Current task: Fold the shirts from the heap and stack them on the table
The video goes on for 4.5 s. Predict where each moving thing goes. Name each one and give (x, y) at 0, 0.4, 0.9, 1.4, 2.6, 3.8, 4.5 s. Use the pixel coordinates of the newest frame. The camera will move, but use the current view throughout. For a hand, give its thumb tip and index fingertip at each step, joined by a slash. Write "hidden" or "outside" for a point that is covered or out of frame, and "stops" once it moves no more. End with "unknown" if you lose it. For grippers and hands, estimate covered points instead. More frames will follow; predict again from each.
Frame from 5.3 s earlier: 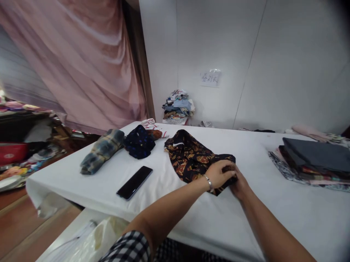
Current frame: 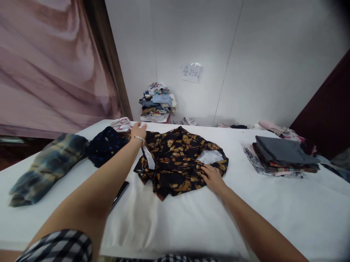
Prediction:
black shirt with gold floral print: (175, 162) (178, 157) (177, 160) (179, 164) (170, 163) (169, 165) (181, 168)
left hand: (154, 126)/(151, 124) (175, 185)/(176, 181) (174, 180)/(173, 175) (160, 177)/(156, 177) (140, 133)/(141, 132) (205, 205)/(211, 199) (176, 199)/(177, 203)
right hand: (202, 174)/(199, 167) (192, 191)/(186, 178) (207, 189)/(202, 190) (230, 192)/(225, 187) (211, 199)/(204, 194) (241, 196)/(223, 200) (263, 160)/(254, 169)

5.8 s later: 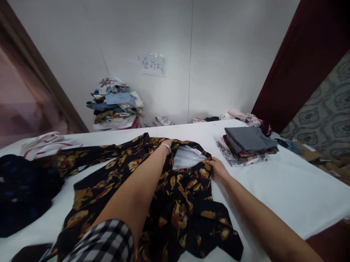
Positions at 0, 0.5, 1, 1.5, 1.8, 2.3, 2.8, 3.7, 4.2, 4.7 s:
black shirt with gold floral print: (161, 195) (160, 196) (168, 185) (160, 189) (156, 193) (159, 205) (151, 216) (141, 200) (132, 197) (131, 216)
right hand: (205, 162)/(207, 160) (202, 161)/(203, 162) (222, 152)/(222, 149) (208, 208)/(205, 193) (265, 187)/(263, 178) (316, 221)/(313, 205) (302, 165)/(307, 153) (239, 173)/(238, 162) (270, 189)/(268, 176) (326, 225)/(326, 209)

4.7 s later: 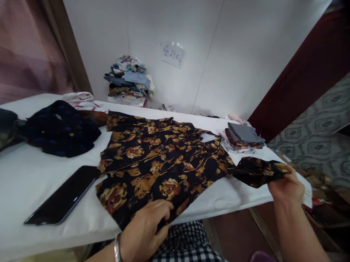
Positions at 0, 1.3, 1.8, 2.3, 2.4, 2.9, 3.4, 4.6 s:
black shirt with gold floral print: (161, 159) (151, 149) (152, 149) (156, 151) (156, 151) (156, 152) (159, 151) (159, 149)
left hand: (164, 225)/(166, 224) (121, 183)/(108, 172) unknown
right hand: (281, 175)/(282, 167) (212, 140)/(213, 133) (213, 141)/(214, 142) (201, 147)/(197, 144) (192, 153)/(187, 150) (185, 159)/(185, 151) (199, 150)/(198, 147) (203, 150)/(203, 146)

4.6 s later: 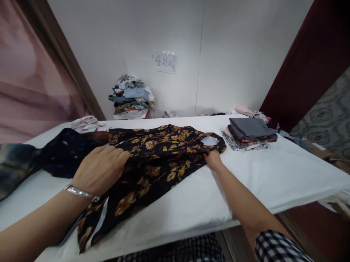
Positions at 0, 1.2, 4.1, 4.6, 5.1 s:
black shirt with gold floral print: (153, 160) (147, 164) (140, 158) (140, 159) (128, 158)
left hand: (123, 161)/(126, 165) (120, 205)/(127, 197) unknown
right hand: (205, 153)/(205, 149) (221, 145)/(218, 143) (213, 149)/(211, 150) (218, 149)/(215, 150) (196, 161)/(191, 156)

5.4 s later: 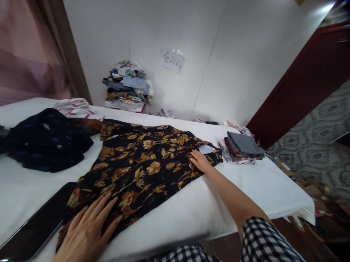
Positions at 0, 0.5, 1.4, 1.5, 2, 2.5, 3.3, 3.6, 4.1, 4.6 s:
black shirt with gold floral print: (147, 162) (147, 162) (154, 157) (154, 157) (147, 163) (148, 167) (149, 172) (149, 170) (148, 172) (155, 175)
left hand: (111, 221)/(117, 199) (113, 212)/(111, 193) (118, 127)/(119, 125) (118, 124)/(118, 123) (131, 101)/(134, 97) (149, 125)/(149, 111) (121, 146)/(122, 143) (116, 135)/(117, 135) (115, 147)/(118, 148) (124, 186)/(128, 188)
right hand: (190, 158)/(189, 152) (184, 165)/(183, 156) (178, 173)/(177, 158) (178, 173)/(177, 158) (178, 162)/(178, 151) unknown

